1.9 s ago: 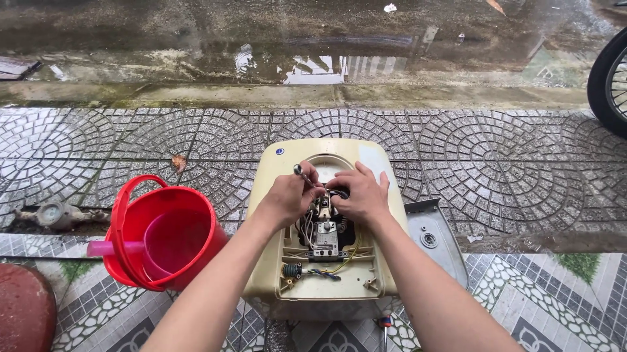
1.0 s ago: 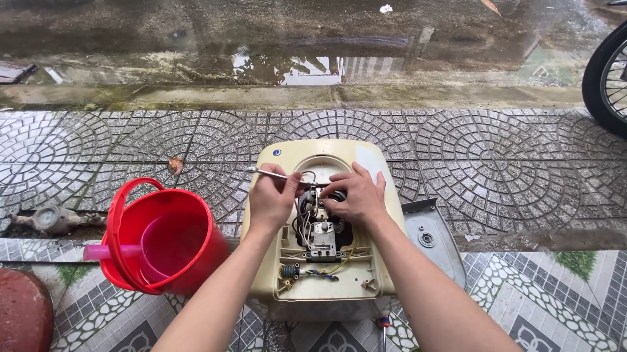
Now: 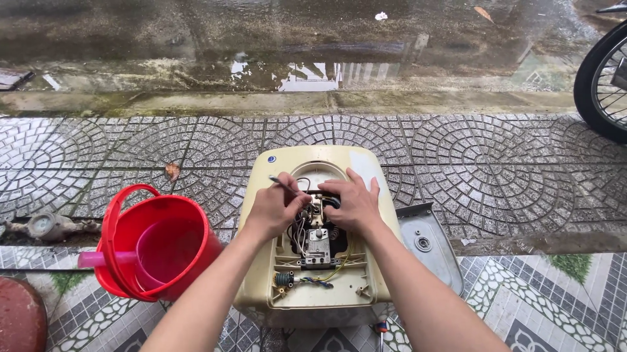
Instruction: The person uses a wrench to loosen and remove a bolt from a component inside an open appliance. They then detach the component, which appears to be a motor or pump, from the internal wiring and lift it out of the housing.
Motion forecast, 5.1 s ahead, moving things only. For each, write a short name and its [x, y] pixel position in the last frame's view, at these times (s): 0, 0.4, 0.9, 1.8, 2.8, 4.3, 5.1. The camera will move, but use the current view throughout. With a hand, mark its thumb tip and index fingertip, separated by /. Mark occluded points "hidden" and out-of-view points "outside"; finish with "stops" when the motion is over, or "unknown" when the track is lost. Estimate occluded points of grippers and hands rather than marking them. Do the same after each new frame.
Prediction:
silver wrench: [289, 189] [315, 190] [285, 184] [299, 187] [316, 187] [295, 184] [320, 183]
left hand: [309, 195]/[297, 193] [321, 204]/[318, 193] [311, 189]/[296, 190] [313, 198]/[308, 193] [323, 199]/[318, 193] [310, 191]/[302, 188] [324, 196]/[319, 194]
right hand: [328, 209]/[318, 188] [325, 208]/[316, 198] [323, 210]/[317, 200] [328, 207]/[318, 196] [322, 205]/[318, 199] [318, 210]/[316, 205] [320, 202]/[322, 199]

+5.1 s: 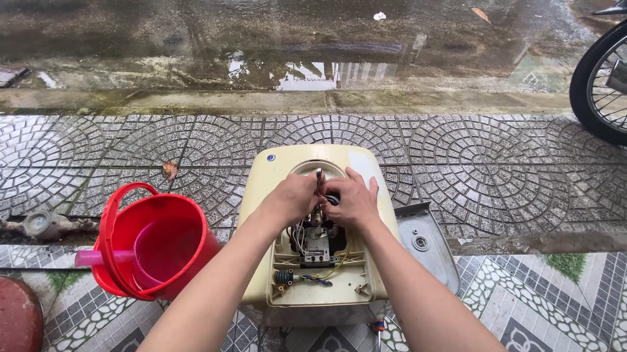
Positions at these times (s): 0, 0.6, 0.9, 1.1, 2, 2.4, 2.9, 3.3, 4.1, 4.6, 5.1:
silver wrench: [318, 183] [311, 183] [307, 172] [297, 169] [312, 183] [314, 183] [297, 169] [300, 177] [309, 189] [313, 189] [288, 171]
left hand: [323, 195]/[318, 193] [322, 194]/[315, 192] [320, 177]/[310, 177] [314, 174]/[304, 174] [319, 197]/[318, 192] [320, 194]/[316, 189] [309, 178]/[302, 170] [309, 186]/[305, 179] [318, 201]/[316, 194] [320, 200]/[315, 191] [304, 176]/[292, 171]
right hand: [318, 201]/[320, 199] [320, 206]/[319, 199] [314, 209]/[318, 201] [315, 210]/[315, 205] [315, 213]/[323, 195] [311, 214]/[322, 196] [313, 211]/[316, 205] stops

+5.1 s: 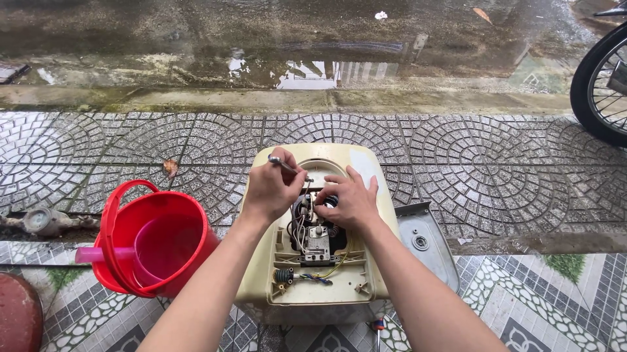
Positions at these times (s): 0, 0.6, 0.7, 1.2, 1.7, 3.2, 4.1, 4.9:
silver wrench: [289, 169] [304, 187] [308, 191] [312, 188] [298, 185] [274, 187] [302, 185] [318, 191]
left hand: [305, 174]/[293, 170] [314, 199]/[313, 191] [317, 201]/[317, 195] [322, 199]/[315, 190] [312, 189]/[303, 185] [286, 183]/[273, 185] [313, 196]/[311, 191] [323, 198]/[319, 194]

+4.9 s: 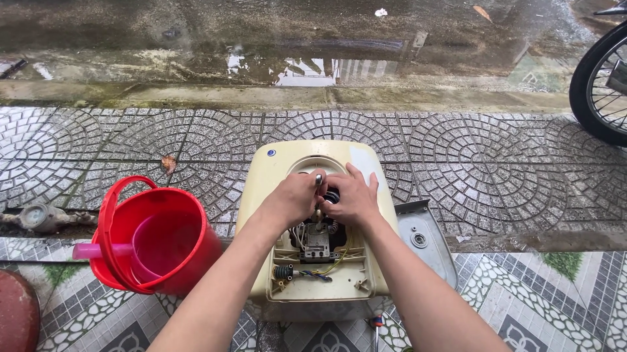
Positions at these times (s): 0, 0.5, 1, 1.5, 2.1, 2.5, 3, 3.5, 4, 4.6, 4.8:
silver wrench: [317, 188] [315, 187] [274, 185] [289, 189] [309, 189] [272, 184] [289, 186] [332, 186] [280, 175] [283, 188] [287, 186]
left hand: [323, 195]/[319, 191] [320, 194]/[315, 188] [284, 177]/[272, 180] [305, 189]/[294, 187] [319, 195]/[313, 190] [284, 179]/[270, 182] [305, 193]/[295, 187] [328, 200]/[324, 190] [300, 174]/[292, 180] [297, 187]/[289, 187] [302, 189]/[295, 186]

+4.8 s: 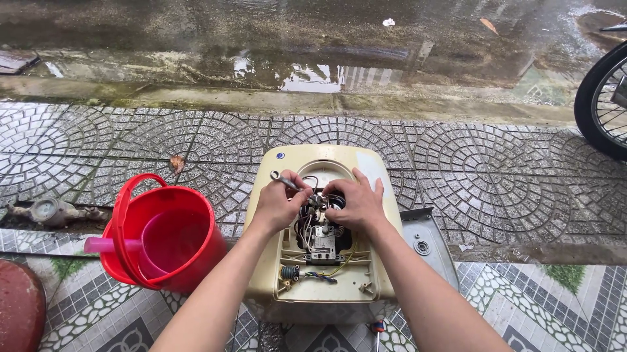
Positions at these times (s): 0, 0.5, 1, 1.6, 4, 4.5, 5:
silver wrench: [295, 188] [331, 186] [323, 188] [289, 183] hidden hidden hidden
small metal nut: [321, 205] hidden hidden [321, 205] [323, 203] [325, 202] [364, 173]
left hand: [309, 192]/[303, 188] [333, 196]/[331, 189] [328, 198]/[326, 193] [307, 182]/[297, 186] unknown
right hand: [326, 212]/[325, 195] [322, 211]/[330, 198] [321, 211]/[328, 196] [321, 211]/[325, 204] [325, 208]/[325, 205] [327, 206]/[327, 205] [365, 177]/[364, 175]

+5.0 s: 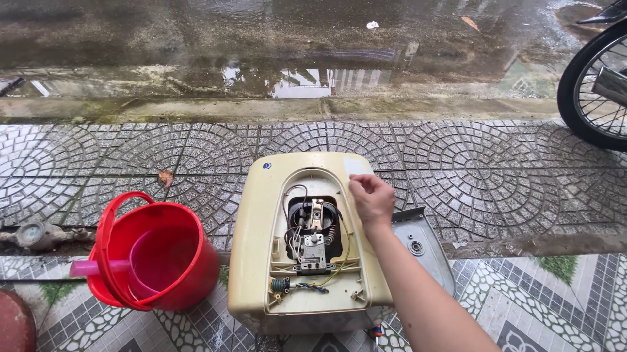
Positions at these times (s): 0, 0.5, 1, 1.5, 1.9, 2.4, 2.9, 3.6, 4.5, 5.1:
silver wrench: hidden [300, 233] [288, 232] [286, 227] [274, 215] [271, 218] [272, 219] [274, 232] [279, 228] [261, 229]
metal bracket with yellow wire: [316, 214] [316, 214] [316, 214] [316, 214] [316, 214] [311, 205] [289, 213] [285, 208] [347, 195] [349, 192]
left hand: [437, 301]/[452, 323] [299, 222]/[304, 223] [294, 230]/[297, 224] [293, 226]/[298, 222] [284, 217]/[282, 217] [281, 221]/[277, 221] [286, 225]/[278, 222] [283, 230]/[279, 210] [294, 233]/[295, 219] [277, 226]/[293, 217]
right hand: [351, 182]/[351, 179] [413, 188]/[411, 190] [428, 280]/[431, 289] [447, 277]/[448, 268] [347, 190]/[351, 188] [303, 215]/[318, 202] [291, 232]/[290, 214] [294, 217]/[294, 211] [358, 179]/[357, 173] [365, 178]/[363, 168]

